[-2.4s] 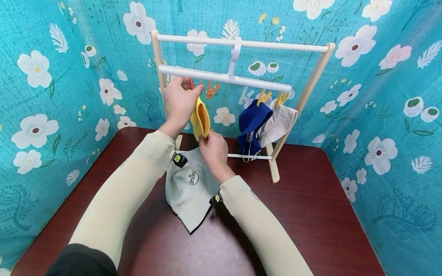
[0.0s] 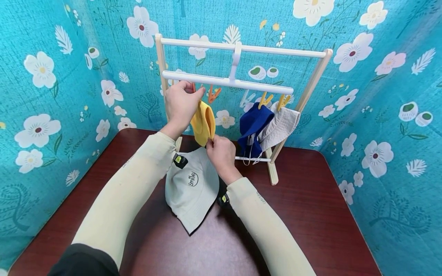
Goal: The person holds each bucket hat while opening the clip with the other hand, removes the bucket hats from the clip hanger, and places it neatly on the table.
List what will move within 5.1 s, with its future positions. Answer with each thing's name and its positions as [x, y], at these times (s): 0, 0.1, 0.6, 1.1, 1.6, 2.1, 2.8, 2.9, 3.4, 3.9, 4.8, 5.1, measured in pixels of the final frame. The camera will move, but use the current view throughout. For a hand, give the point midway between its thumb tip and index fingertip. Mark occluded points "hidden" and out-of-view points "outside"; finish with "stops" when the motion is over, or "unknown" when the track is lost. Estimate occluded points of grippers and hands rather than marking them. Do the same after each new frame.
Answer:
yellow bucket hat: [204, 123] [204, 122] [206, 124] [207, 125] [209, 126] [210, 126] [214, 126] [214, 126] [218, 126] [219, 128] [219, 134] [221, 137]
right hand: [212, 141] [212, 141] [215, 143] [216, 144] [219, 145] [221, 145] [229, 144] [230, 144] [235, 144] [238, 144] [243, 149] [245, 150]

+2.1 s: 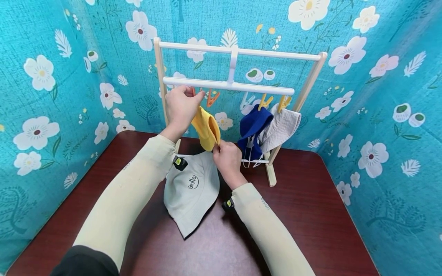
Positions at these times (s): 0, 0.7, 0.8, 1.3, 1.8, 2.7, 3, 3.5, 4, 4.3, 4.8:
yellow bucket hat: [208, 128] [212, 128] [212, 128] [215, 128] [216, 129] [217, 136] [219, 138] [219, 143] [220, 147] [220, 148] [219, 151]
left hand: [204, 94] [205, 94] [205, 94] [206, 96] [205, 97] [204, 95] [202, 92] [199, 88] [199, 87] [198, 85] [194, 89]
right hand: [219, 147] [227, 145] [228, 145] [233, 145] [236, 145] [240, 150] [242, 152] [244, 154] stops

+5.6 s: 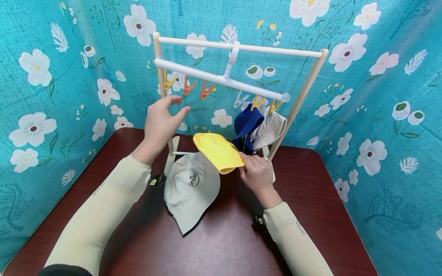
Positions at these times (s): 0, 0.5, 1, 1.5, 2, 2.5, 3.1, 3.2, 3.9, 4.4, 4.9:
yellow bucket hat: [218, 152] [217, 152] [216, 156] [216, 161] [214, 164] [213, 169] [211, 174] [210, 175] [208, 178] [207, 182] [205, 184]
left hand: [189, 102] [185, 120] [184, 138] [183, 146] [181, 148] [181, 147] [177, 146] stops
right hand: [244, 156] [244, 156] [242, 158] [242, 161] [242, 165] [240, 168] [238, 171] [236, 173] [231, 182] [232, 188] [230, 191]

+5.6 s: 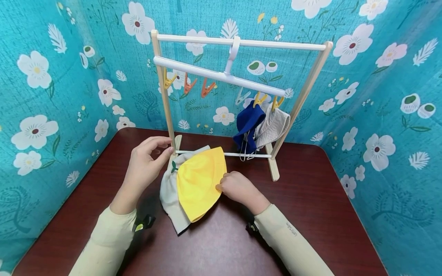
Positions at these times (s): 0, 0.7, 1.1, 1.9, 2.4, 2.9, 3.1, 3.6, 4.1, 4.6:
yellow bucket hat: [201, 182] [199, 180] [201, 180] [203, 181] [205, 182] [204, 183] [205, 182] [205, 183] [212, 186] [212, 186]
light grey Smiley bucket hat: [171, 198] [169, 195] [171, 196] [172, 197] [172, 197] [181, 218] stops
left hand: [176, 146] [177, 146] [177, 146] [177, 146] [178, 146] [179, 147] [180, 148] [181, 148] [186, 151] [192, 154]
right hand: [228, 188] [225, 187] [227, 188] [230, 190] [230, 191] [229, 192] [230, 193] [230, 193] [233, 188] [237, 177]

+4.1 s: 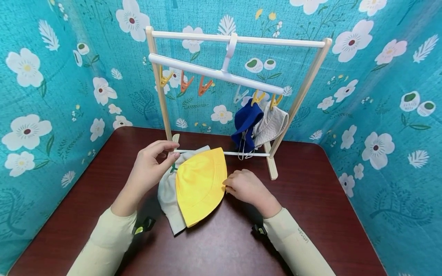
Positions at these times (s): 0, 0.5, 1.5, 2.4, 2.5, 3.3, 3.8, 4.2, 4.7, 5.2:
left hand: [183, 150] [189, 153] [223, 145] [238, 136] [240, 135] [252, 114] [256, 106] [259, 100] [264, 96] [266, 96]
right hand: [231, 188] [235, 176] [244, 167] [249, 162] [250, 161] [250, 159] [251, 157] [251, 153] [251, 150] [251, 148]

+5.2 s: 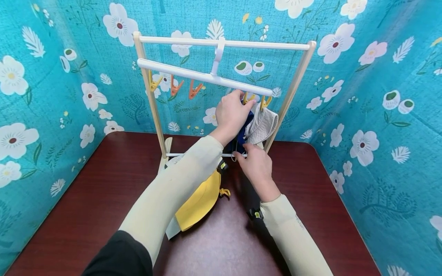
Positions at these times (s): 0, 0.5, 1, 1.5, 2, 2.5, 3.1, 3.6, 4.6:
blue bucket hat: [242, 133] [242, 133] [246, 129] [252, 126] [245, 130] [244, 130] [245, 134] [242, 136] [241, 136]
right hand: [242, 149] [241, 149] [241, 149] [240, 146] [238, 143] [236, 143] [245, 142] [251, 140] [250, 142]

